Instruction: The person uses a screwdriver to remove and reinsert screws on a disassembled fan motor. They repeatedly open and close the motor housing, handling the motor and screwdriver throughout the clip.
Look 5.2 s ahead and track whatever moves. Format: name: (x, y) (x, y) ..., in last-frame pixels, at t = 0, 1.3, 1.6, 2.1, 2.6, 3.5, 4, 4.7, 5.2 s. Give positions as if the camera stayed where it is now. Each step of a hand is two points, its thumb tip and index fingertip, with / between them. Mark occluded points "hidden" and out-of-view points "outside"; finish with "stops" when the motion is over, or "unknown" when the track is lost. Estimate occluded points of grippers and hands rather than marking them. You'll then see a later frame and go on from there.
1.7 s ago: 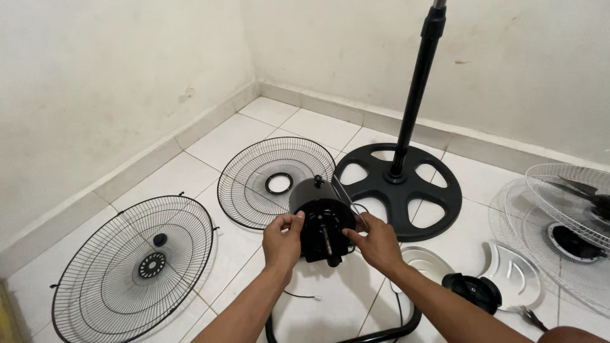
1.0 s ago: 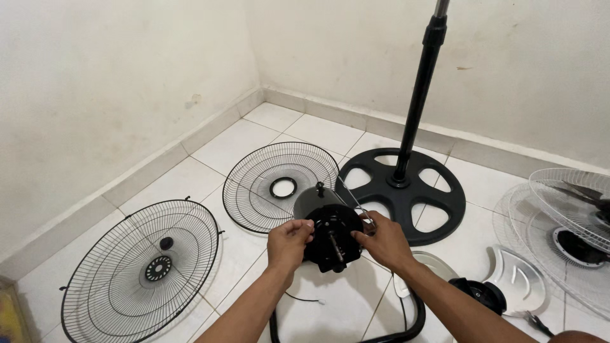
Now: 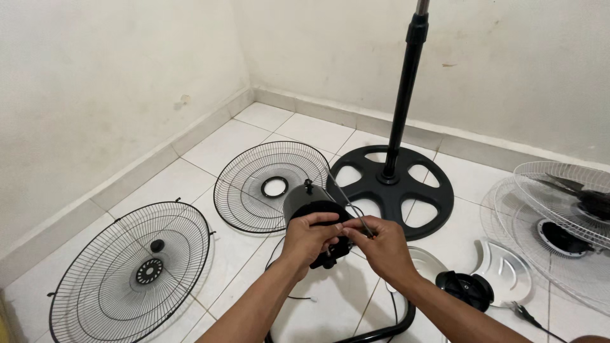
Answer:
black fan motor on tube stand: (316, 212) (315, 214) (312, 220) (320, 238) (325, 238) stops
orange-handled screwdriver: (356, 213) (372, 200) (359, 201) (353, 218) (353, 220) (351, 226) (345, 233) stops
left hand: (340, 228)/(338, 218) (324, 254)/(331, 240) (316, 239)/(317, 234) (319, 243)/(320, 240) (328, 245)/(328, 242) (334, 247)/(335, 245) (332, 246)/(334, 242) stops
right hand: (347, 230)/(344, 228) (356, 213)/(355, 214) (347, 221)/(346, 221) (345, 236)/(344, 238) (346, 240)/(347, 243) (349, 242)/(348, 239) (348, 246)/(347, 237) stops

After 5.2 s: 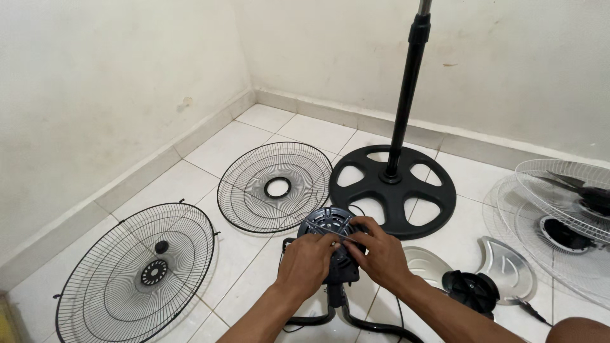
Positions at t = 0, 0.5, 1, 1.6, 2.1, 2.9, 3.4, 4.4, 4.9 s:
orange-handled screwdriver: (345, 237) (345, 237) (344, 234) (342, 234) (343, 233) (427, 202) (502, 299) (461, 287) (421, 208)
left hand: (334, 245)/(335, 240) (334, 245)/(335, 238) (333, 240)/(334, 236) (335, 240)/(337, 237) (335, 238)/(337, 236) (335, 236)/(335, 232) (331, 224)/(329, 221) (337, 227)/(334, 226) (343, 231)/(345, 230)
right hand: (347, 246)/(349, 239) (347, 244)/(350, 236) (346, 242)/(348, 234) (345, 244)/(347, 234) (345, 242)/(350, 234) (416, 221)/(419, 221) (485, 308)/(484, 311) (460, 313)/(473, 316) (399, 230)/(401, 235)

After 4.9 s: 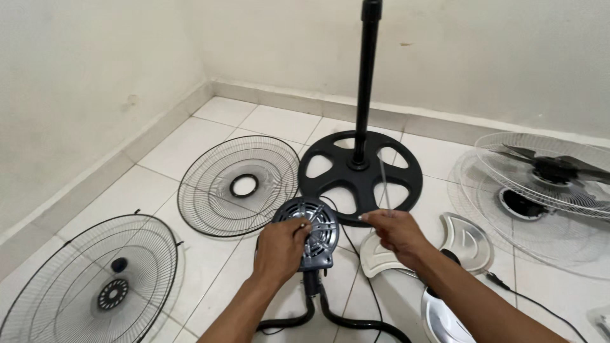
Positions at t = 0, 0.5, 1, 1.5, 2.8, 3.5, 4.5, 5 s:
orange-handled screwdriver: (386, 194) (332, 202) (340, 203) (329, 206) (322, 231) (325, 234) (323, 231) (321, 230)
left hand: (308, 226)/(310, 225) (315, 239)/(315, 237) stops
right hand: (367, 218)/(369, 223) (325, 230)/(325, 236) (332, 231)/(331, 237) (328, 233)/(329, 227) (320, 237)/(323, 232) (324, 242)/(328, 237) (325, 241)/(328, 234) (321, 239)/(326, 231)

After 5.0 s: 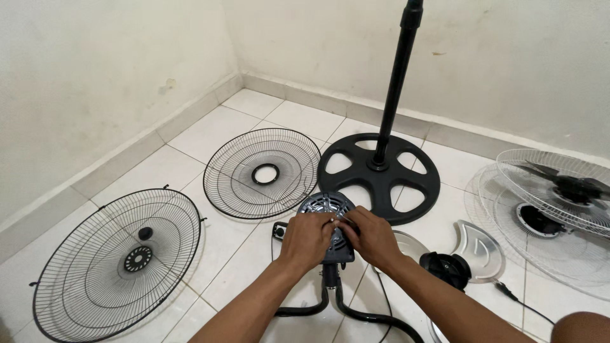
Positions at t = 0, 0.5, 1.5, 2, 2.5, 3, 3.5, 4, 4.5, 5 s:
orange-handled screwdriver: (339, 218) (338, 218) (344, 221) (343, 220) (342, 219) (353, 188) (373, 192) (369, 201) (367, 201) (352, 192)
right hand: (339, 226)/(344, 219) (342, 228)/(344, 219) (342, 229)/(345, 220) (341, 229)/(343, 220) (339, 228)/(344, 220) (363, 207)/(363, 197) (374, 196)/(377, 188) (370, 206)/(373, 200) (369, 207)/(369, 201) (346, 199)/(356, 188)

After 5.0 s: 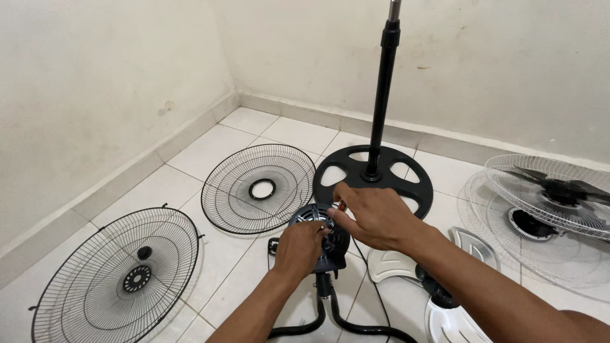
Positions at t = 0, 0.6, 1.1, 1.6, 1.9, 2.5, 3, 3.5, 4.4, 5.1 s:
black fan motor on tube stand: (321, 235) (321, 235) (319, 234) (317, 233) (318, 233) (318, 237) (311, 236) (317, 234) (301, 229) (300, 233)
orange-handled screwdriver: (340, 207) (344, 209) (337, 206) (339, 205) (364, 179) (357, 217) (360, 219) (432, 215) (438, 264) (444, 286)
silver fan blade with black hub: (438, 286) (438, 286) (438, 286) (438, 286) (438, 286) (438, 286) (438, 286) (438, 286) (448, 267) (444, 266)
left hand: (325, 231)/(323, 234) (327, 229)/(323, 232) (324, 226)/(322, 228) (323, 226)/(321, 228) (318, 224)/(318, 222) (321, 236)/(323, 230) (307, 232)/(310, 229) (316, 226)/(316, 225) (292, 216)/(290, 217) (273, 217)/(272, 219)
right hand: (334, 214)/(344, 203) (338, 207)/(355, 204) (340, 215)/(345, 207) (333, 208)/(347, 204) (368, 180)/(374, 178) (330, 231)/(333, 242) (334, 233)/(346, 242) (427, 225)/(424, 242) (447, 279)/(446, 280) (447, 301)/(452, 294)

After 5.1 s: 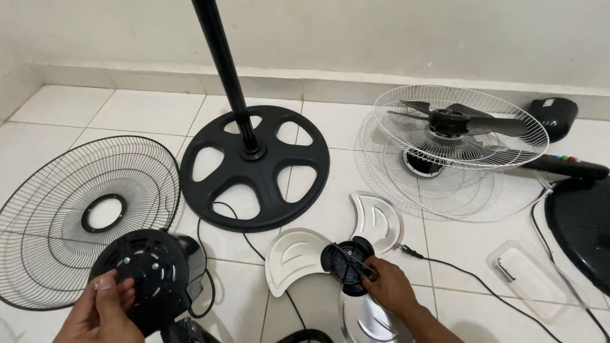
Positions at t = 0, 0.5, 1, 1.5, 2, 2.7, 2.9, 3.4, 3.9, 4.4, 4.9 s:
black fan motor on tube stand: (147, 278) (147, 278) (147, 278) (147, 278) (147, 278) (175, 272) (163, 288) (138, 309) (151, 319) (177, 289) (155, 320)
orange-handled screwdriver: (358, 263) (355, 258) (333, 241) (329, 242) (351, 209) (318, 198) (306, 205) (269, 220) (249, 226) (237, 230) (229, 264)
left hand: (102, 278)/(108, 275) (116, 285)/(122, 279) (128, 273)/(135, 270) (105, 295)/(116, 297) (123, 287)/(131, 284) (163, 284)/(162, 271) (152, 304)/(153, 286) (131, 331)/(133, 304) outside/(152, 322) (158, 333)/(168, 299) outside/(157, 332)
right hand: (364, 279)/(367, 268) (371, 264)/(365, 254) (346, 251)/(346, 248) (347, 252)/(347, 248) (349, 223)/(349, 228) (284, 233)/(282, 221) (268, 247)/(264, 236) (229, 266)/(229, 257) (218, 265)/(219, 259) (220, 267)/(224, 264) (197, 301)/(198, 305)

